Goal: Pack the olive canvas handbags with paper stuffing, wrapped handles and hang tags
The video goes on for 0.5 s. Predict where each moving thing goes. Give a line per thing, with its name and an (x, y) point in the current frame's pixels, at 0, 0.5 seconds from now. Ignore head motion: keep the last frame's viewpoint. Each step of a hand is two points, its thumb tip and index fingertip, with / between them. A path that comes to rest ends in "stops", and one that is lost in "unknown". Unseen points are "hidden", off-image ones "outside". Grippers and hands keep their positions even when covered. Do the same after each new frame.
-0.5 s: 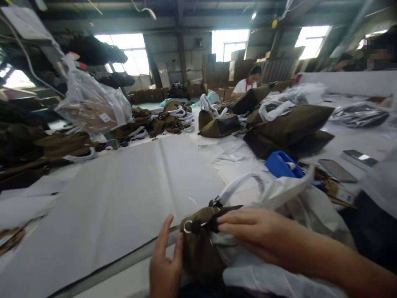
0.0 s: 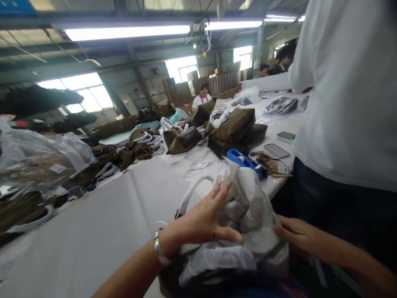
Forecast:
white stuffing paper: (245, 211) (238, 201)
olive canvas handbag with wrapped handles: (211, 265) (215, 249)
left hand: (243, 245)/(232, 182) (214, 215)/(222, 183)
right hand: (270, 224)/(259, 226) (259, 209)/(248, 202)

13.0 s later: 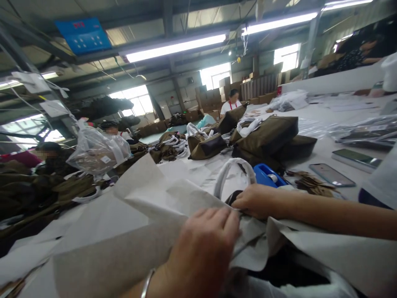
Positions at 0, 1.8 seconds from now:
white stuffing paper: (180, 223) (253, 224)
olive canvas handbag with wrapped handles: (279, 261) (248, 246)
left hand: (234, 234)/(237, 222) (201, 198)/(203, 195)
right hand: (244, 211)/(239, 215) (250, 265)/(234, 261)

